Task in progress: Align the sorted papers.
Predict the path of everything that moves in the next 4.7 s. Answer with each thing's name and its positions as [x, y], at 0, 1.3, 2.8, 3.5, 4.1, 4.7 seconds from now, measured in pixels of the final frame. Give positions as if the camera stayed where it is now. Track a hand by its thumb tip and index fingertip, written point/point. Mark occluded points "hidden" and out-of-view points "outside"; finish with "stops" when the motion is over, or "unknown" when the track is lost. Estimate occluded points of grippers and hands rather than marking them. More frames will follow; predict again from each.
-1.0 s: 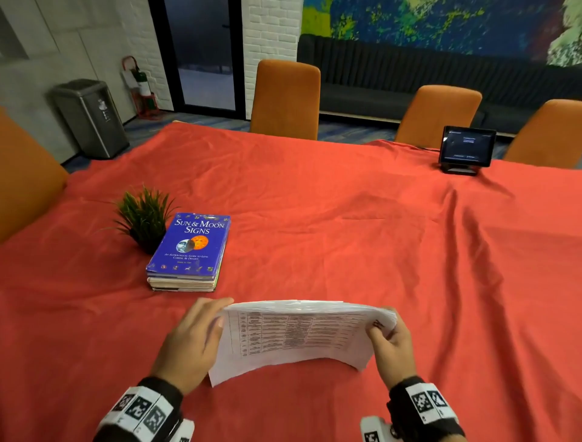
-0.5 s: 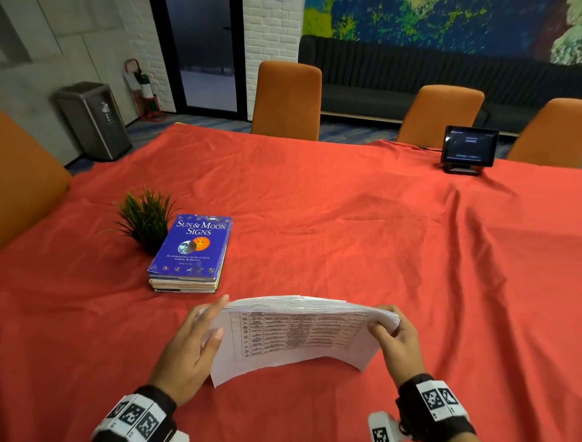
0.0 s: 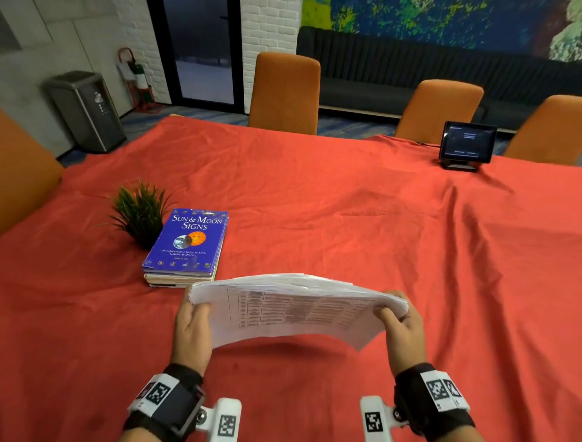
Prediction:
stack of printed white papers: [296, 308] [296, 277] [293, 294] [286, 300] [282, 317] [278, 316]
left hand: [209, 305]/[216, 285] [237, 251]/[238, 238] [293, 245]/[299, 237] [203, 288]/[203, 280] [209, 308]/[212, 294] [273, 254]/[278, 249]
right hand: [375, 311]/[374, 308] [345, 267]/[338, 256] [308, 254]/[299, 254] [367, 298]/[366, 288] [360, 320]/[360, 316] [304, 285]/[305, 297]

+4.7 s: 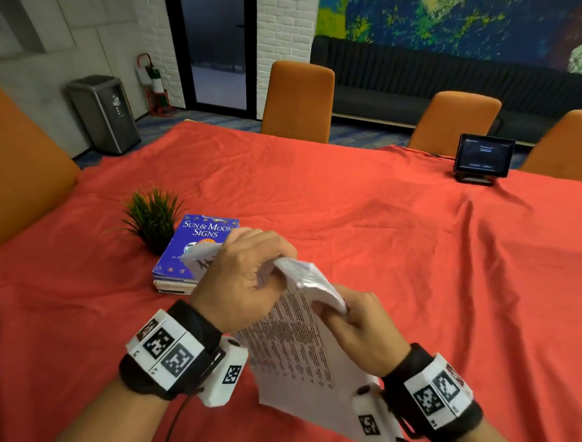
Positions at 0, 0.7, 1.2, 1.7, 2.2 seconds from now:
stack of printed white papers: [291, 337] [307, 302] [312, 302] [281, 304] [276, 308]
left hand: [288, 273]/[294, 268] [250, 296]/[243, 270] [262, 321]/[262, 310] [238, 306]/[237, 312] [233, 311]/[231, 315]
right hand: [317, 305]/[319, 318] [349, 296]/[341, 294] [344, 340]/[340, 327] [314, 322]/[310, 316] [315, 326]/[315, 320]

